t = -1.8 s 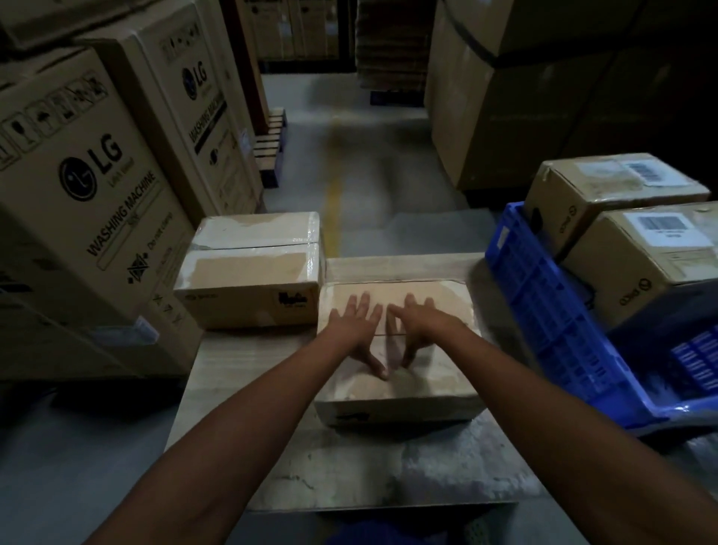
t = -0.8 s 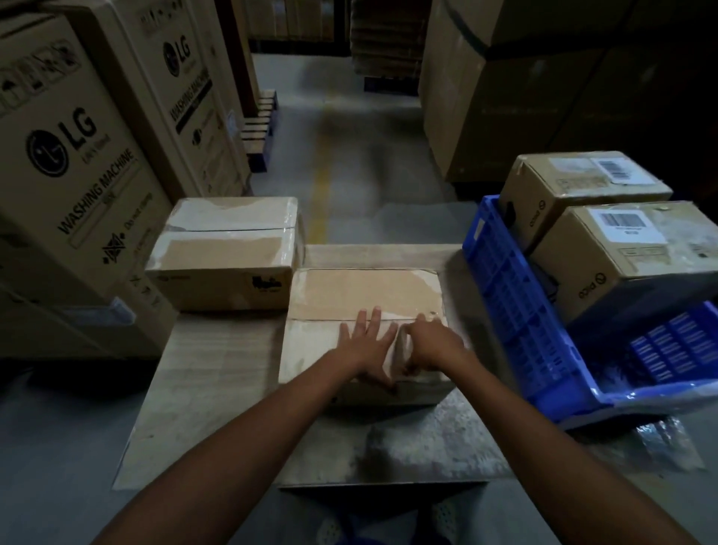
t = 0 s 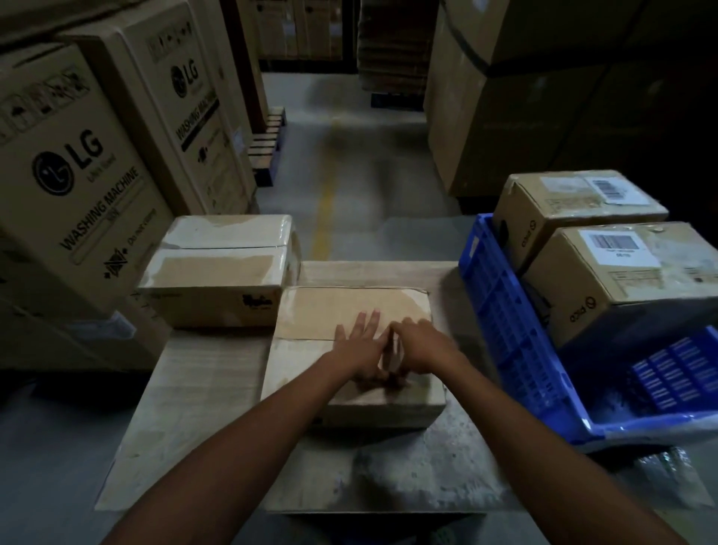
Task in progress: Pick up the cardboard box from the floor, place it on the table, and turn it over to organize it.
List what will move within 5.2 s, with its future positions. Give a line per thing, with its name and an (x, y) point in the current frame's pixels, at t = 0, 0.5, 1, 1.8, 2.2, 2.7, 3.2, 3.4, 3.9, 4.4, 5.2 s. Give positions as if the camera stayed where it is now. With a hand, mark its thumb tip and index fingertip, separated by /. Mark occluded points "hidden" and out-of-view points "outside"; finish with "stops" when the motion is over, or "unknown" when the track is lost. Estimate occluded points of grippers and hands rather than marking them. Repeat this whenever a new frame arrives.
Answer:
worn cardboard box with peeled patches: (353, 354) (354, 351) (361, 326) (361, 302) (330, 362) (355, 333) (355, 333) (355, 333) (355, 333) (355, 333) (338, 352)
left hand: (393, 377)/(390, 320) (306, 286)/(283, 290) (291, 306)/(274, 310) (282, 287)/(278, 288) (306, 267)/(322, 273) (320, 316)/(311, 270) (352, 331)/(359, 274) (349, 333)/(356, 274) (348, 324)/(353, 258) (356, 302)/(349, 238) (278, 302)/(312, 310)
right hand: (395, 377)/(390, 330) (412, 315)/(420, 300) (437, 308)/(449, 315) (409, 273)/(419, 250) (393, 293)/(388, 297) (383, 325)/(384, 302) (367, 330)/(361, 298) (368, 339)/(357, 292) (374, 327)/(370, 279) (374, 300)/(366, 253) (412, 308)/(388, 317)

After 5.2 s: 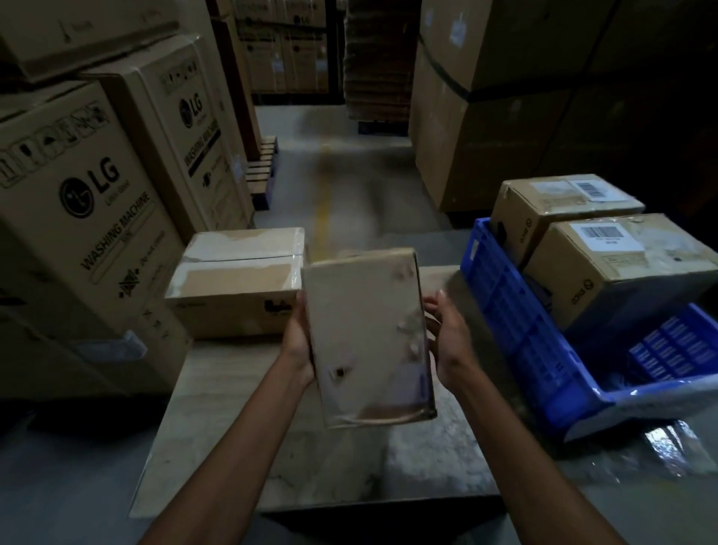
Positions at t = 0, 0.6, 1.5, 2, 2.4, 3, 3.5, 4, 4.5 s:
worn cardboard box with peeled patches: (368, 339) (382, 367) (376, 331) (380, 333) (380, 333) (380, 333) (387, 333) (432, 327) (449, 323)
left hand: (311, 296)/(343, 301) (317, 330)/(337, 347) (320, 302)/(351, 307) (347, 299)/(332, 277) (379, 327)/(376, 291) (382, 323)/(371, 269) (358, 269)/(337, 253) (403, 273)/(395, 265) (421, 302)/(391, 296)
right hand: (435, 293)/(413, 303) (428, 340)/(412, 355) (429, 314)/(405, 317) (426, 299)/(426, 286) (383, 330)/(382, 313) (387, 327)/(381, 287) (382, 287)/(385, 265) (453, 286)/(449, 279) (459, 283)/(468, 256)

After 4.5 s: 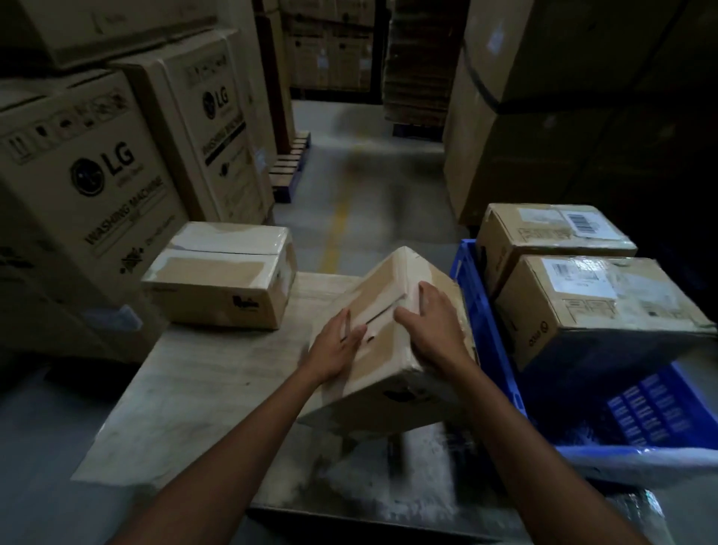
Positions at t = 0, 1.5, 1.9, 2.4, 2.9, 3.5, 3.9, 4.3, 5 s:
worn cardboard box with peeled patches: (389, 346) (345, 292) (341, 281) (340, 280) (334, 281) stops
left hand: (366, 320)/(347, 308) (319, 277)/(316, 257) (316, 265)/(314, 248) (313, 267)/(310, 250) (318, 264)/(316, 245) (436, 298)/(443, 251) outside outside outside
right hand: (394, 308)/(420, 280) (373, 280)/(400, 267) (363, 266)/(394, 254) (351, 270)/(377, 254) (353, 264)/(379, 245) (455, 307)/(509, 279) outside unknown

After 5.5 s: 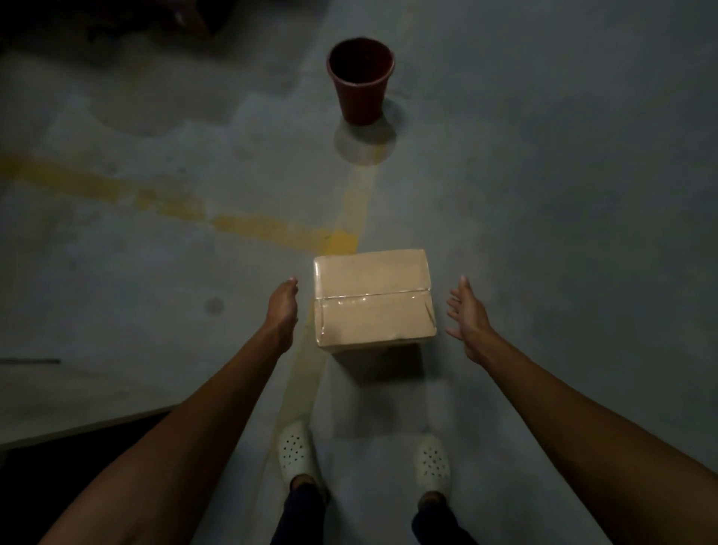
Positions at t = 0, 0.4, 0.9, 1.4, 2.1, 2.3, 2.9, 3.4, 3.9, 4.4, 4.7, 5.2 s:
brown taped PICO cardboard box: (374, 299) (373, 297) (383, 335) (234, 502) hidden hidden hidden hidden hidden hidden hidden hidden
left hand: (292, 280)/(293, 283) (321, 308)/(327, 316) (297, 303)/(310, 304) outside unknown
right hand: (462, 278)/(452, 291) (430, 305)/(425, 313) (451, 280)/(448, 297) (267, 496)/(316, 369) unknown

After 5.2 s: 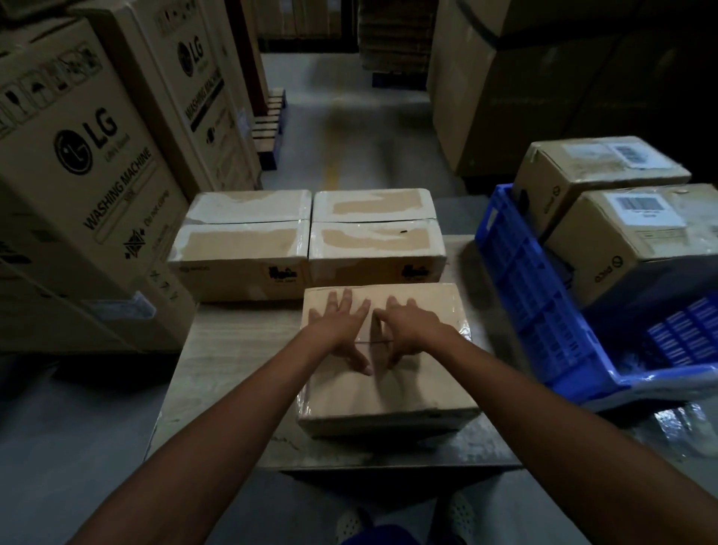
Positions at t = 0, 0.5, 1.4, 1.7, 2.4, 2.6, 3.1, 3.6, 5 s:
brown taped PICO cardboard box: (387, 358) (387, 358) (387, 358) (387, 358) (387, 358) (387, 358) (387, 358) (387, 358) (380, 331)
left hand: (369, 370)/(367, 295) (402, 365)/(398, 297) (428, 381)/(427, 348) (423, 389)/(426, 352) (361, 383)/(350, 342) (349, 388)/(339, 347) (347, 343)/(336, 307) (371, 333)/(346, 293) (323, 315)/(311, 287)
right hand: (389, 363)/(377, 309) (421, 356)/(411, 308) (440, 390)/(439, 350) (433, 398)/(436, 354) (364, 392)/(368, 362) (357, 388)/(364, 367) (356, 374)/(341, 314) (410, 354)/(416, 314) (400, 313)/(409, 292)

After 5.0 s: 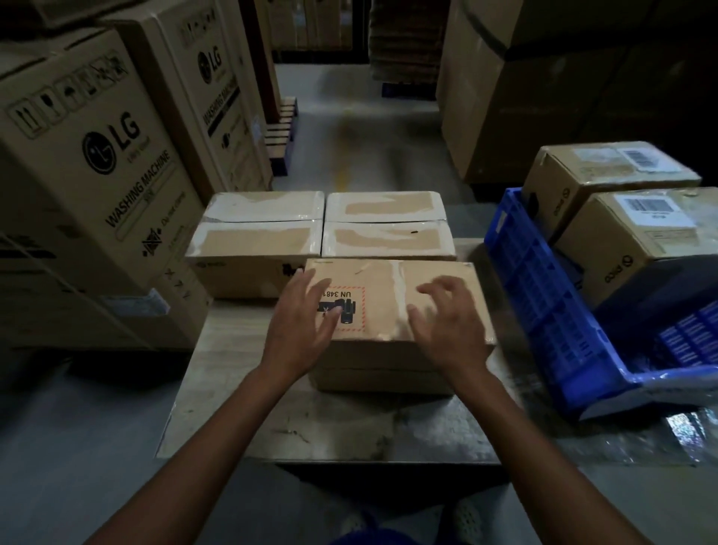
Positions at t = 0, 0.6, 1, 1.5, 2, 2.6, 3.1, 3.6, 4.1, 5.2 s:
brown taped PICO cardboard box: (393, 324) (391, 322) (391, 322) (391, 322) (391, 322) (391, 322) (391, 322) (392, 323) (388, 338) (385, 336)
left hand: (337, 307)/(325, 280) (348, 298)/(339, 264) (367, 286)/(360, 255) (399, 287)/(394, 260) (402, 305)/(405, 275) (421, 316)/(421, 282) (412, 290)/(409, 263) (347, 274)/(324, 248) (299, 284)/(307, 290) (349, 358)/(336, 328)
right hand: (413, 306)/(422, 287) (350, 303)/(357, 270) (369, 294)/(381, 262) (395, 295)/(410, 255) (410, 313)/(427, 273) (439, 315)/(442, 308) (422, 300)/(428, 265) (441, 289)/(466, 274) (457, 297)/(507, 274) (351, 366)/(361, 329)

